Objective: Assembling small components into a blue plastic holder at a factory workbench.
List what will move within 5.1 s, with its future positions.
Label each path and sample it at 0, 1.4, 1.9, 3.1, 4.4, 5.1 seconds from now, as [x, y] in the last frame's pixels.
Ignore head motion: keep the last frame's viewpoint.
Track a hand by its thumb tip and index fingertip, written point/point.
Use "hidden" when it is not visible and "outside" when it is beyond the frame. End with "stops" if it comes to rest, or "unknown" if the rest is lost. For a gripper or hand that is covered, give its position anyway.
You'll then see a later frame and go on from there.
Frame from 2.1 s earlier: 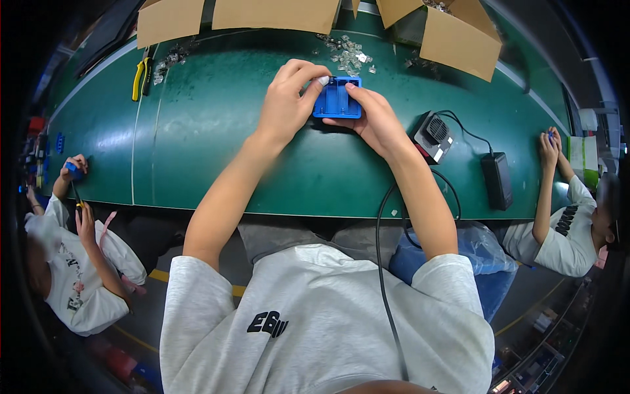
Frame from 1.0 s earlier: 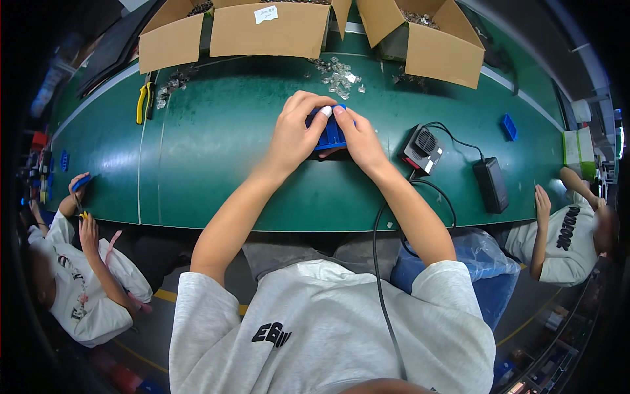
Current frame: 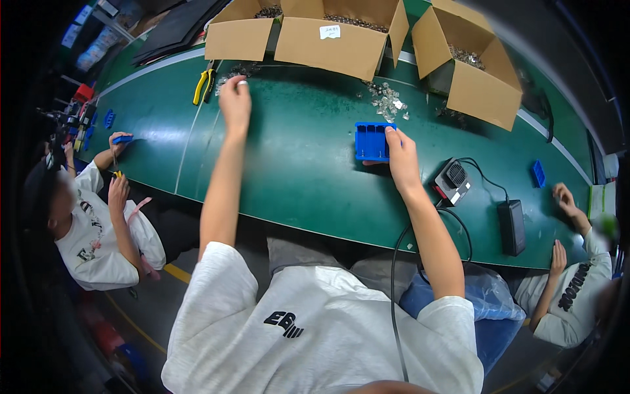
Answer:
blue plastic battery holder: [374, 142] [392, 131] [394, 130] [372, 136] [384, 143] [212, 132]
small metal battery contact: hidden [366, 132] [369, 129] [370, 117] hidden hidden
left hand: [241, 83]/[243, 79] [364, 125]/[370, 117] [367, 119]/[369, 108] [360, 115]/[361, 111] [376, 130]/[374, 109] [205, 141]/[208, 138]
right hand: [386, 126]/[371, 134] [394, 123]/[388, 117] [395, 124]/[387, 116] [387, 127]/[368, 130] [381, 130]/[380, 134] [391, 126]/[375, 120]

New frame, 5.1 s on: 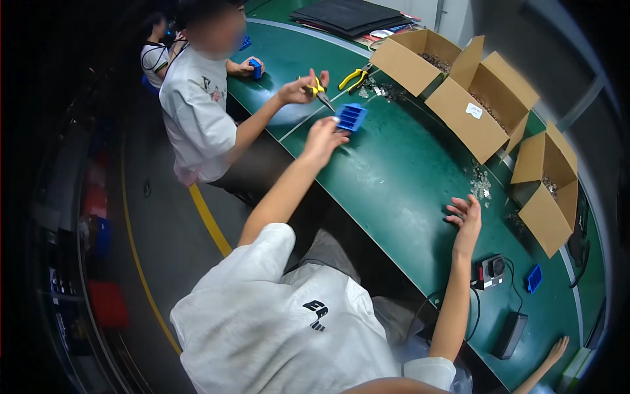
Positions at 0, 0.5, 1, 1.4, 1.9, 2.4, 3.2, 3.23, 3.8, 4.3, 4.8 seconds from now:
blue plastic battery holder: [350, 117] [299, 112] stops
blue plastic battery holder: [534, 279] [534, 279] [534, 279] [534, 279] [534, 279] [542, 278] [529, 221] [518, 214] [489, 202] [485, 211] [489, 210]
left hand: [340, 120]/[341, 120] [375, 239]/[386, 238] [378, 312]/[397, 334] [461, 165]/[463, 160] [462, 174]/[461, 170] [375, 257]/[387, 242] [396, 198]/[402, 197] [400, 189]/[406, 188] [474, 189]/[478, 187] stops
right hand: [478, 203]/[467, 194] [471, 203]/[458, 197] [462, 206]/[457, 199] [483, 204]/[480, 196] [516, 222]/[519, 215] [540, 271]/[544, 285] [542, 226]/[535, 221] [532, 215]/[524, 212] [496, 202]/[485, 194] [493, 208]/[482, 201] [495, 207]/[483, 199]

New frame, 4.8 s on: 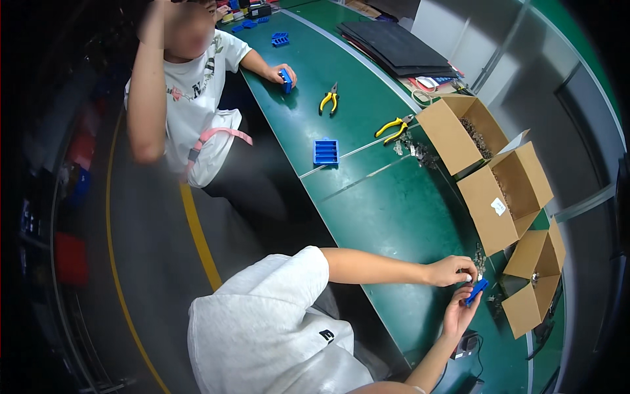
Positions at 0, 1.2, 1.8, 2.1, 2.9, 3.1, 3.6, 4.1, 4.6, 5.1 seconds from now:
blue plastic battery holder: [475, 292] [478, 292] [467, 283] [472, 285] [466, 281] [463, 282] stops
small metal battery contact: hidden hidden hidden [457, 249] [454, 253] [458, 255] [466, 259] [465, 263] [464, 268] hidden
left hand: [468, 278]/[473, 276] [471, 280]/[472, 277] [458, 275]/[461, 270] [456, 248]/[457, 247] [453, 256]/[454, 252] [467, 262]/[469, 258] [465, 257]/[466, 254] [463, 259]/[465, 258] [461, 264]/[465, 262] [458, 264]/[462, 261]
right hand: [481, 291]/[473, 282] [485, 294]/[477, 285] [474, 282]/[472, 274] [476, 285]/[470, 281] [467, 275]/[468, 268] [464, 278]/[465, 269] [475, 286]/[464, 271] [480, 290]/[464, 273] stops

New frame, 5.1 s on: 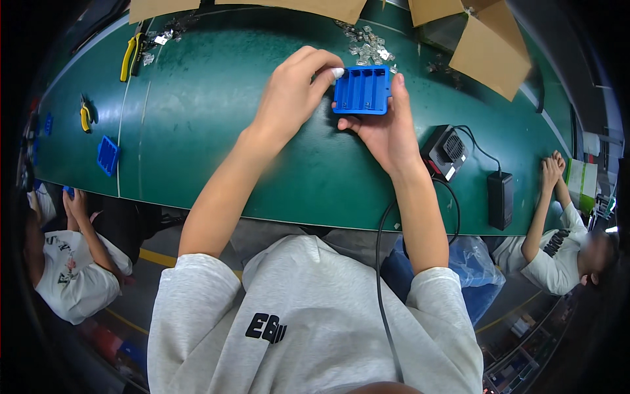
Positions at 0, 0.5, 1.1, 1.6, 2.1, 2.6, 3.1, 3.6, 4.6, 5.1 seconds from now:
blue plastic battery holder: [362, 90] [366, 96] [370, 104] [378, 92] [385, 81] [383, 79] [384, 81] [380, 80] [379, 77] [353, 79]
left hand: [334, 70]/[336, 63] [340, 63]/[353, 71] [354, 79]/[366, 78] [323, 46]/[337, 51] [183, 52]/[213, 68] [297, 173]/[294, 218] [228, 67]/[235, 81] [160, 39]/[155, 34] [327, 82]/[346, 76] [306, 73]/[310, 73]
right hand: [406, 73]/[352, 77] [389, 82]/[358, 75] [360, 108]/[373, 85] [379, 85]/[381, 72] [390, 73]/[381, 64] [390, 70]/[382, 62] [388, 69]/[381, 62] [383, 70]/[377, 62] [400, 66]/[362, 63] [365, 74]/[359, 68]

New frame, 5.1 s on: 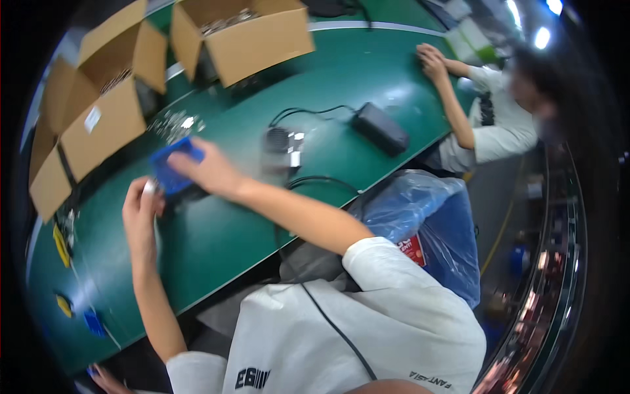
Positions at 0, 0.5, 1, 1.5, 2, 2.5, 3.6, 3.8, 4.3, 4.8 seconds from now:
blue plastic battery holder: [175, 164] [175, 166] [171, 166] [179, 165] [185, 172] [184, 180] [190, 187] [189, 183] [184, 227] [186, 247]
small metal battery contact: hidden hidden hidden [140, 176] [158, 166] [168, 169] hidden hidden hidden hidden
left hand: [153, 183]/[158, 179] [153, 187]/[156, 184] [151, 188]/[154, 185] [136, 186]/[138, 177] [153, 177]/[153, 171] [160, 175]/[159, 172] [171, 183]/[163, 175] [170, 179]/[164, 172] [217, 104]/[219, 96] [238, 90]/[233, 80]
right hand: [175, 157]/[176, 152] [171, 164]/[171, 159] [169, 167]/[168, 159] [178, 149]/[172, 159] [193, 140]/[169, 168] [190, 146]/[175, 174] [175, 178]/[187, 184] [175, 173]/[186, 180] [168, 212]/[174, 229] [172, 245]/[184, 254]

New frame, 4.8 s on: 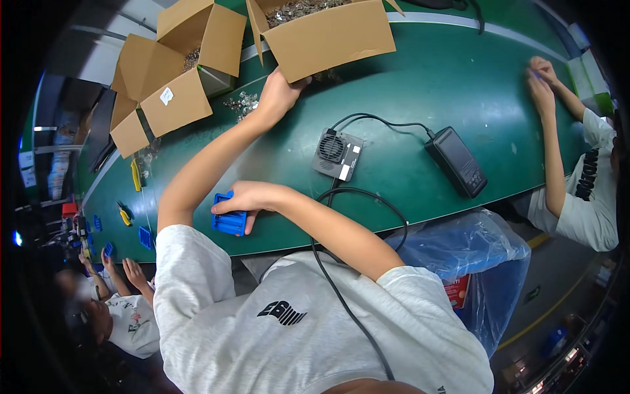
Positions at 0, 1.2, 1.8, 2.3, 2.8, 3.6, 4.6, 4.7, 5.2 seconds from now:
blue plastic battery holder: [229, 215] [249, 133] [232, 146] [164, 196] [157, 202] [150, 212] [160, 205] [150, 215] [119, 288]
left hand: [309, 79]/[306, 68] [227, 147]/[229, 135] [225, 147]/[229, 139] [218, 143]/[217, 137] [227, 146]/[226, 141] [236, 148]/[237, 140] [175, 171]/[179, 163] [160, 208]/[156, 207] [231, 212]/[230, 204]
right hand: [216, 212]/[229, 218] [244, 121]/[241, 127] [239, 126]/[237, 125] [251, 126]/[235, 140] [254, 127]/[239, 142] [247, 140]/[246, 149] [239, 145]/[238, 149] [235, 150]/[234, 160] [201, 388]/[193, 379]

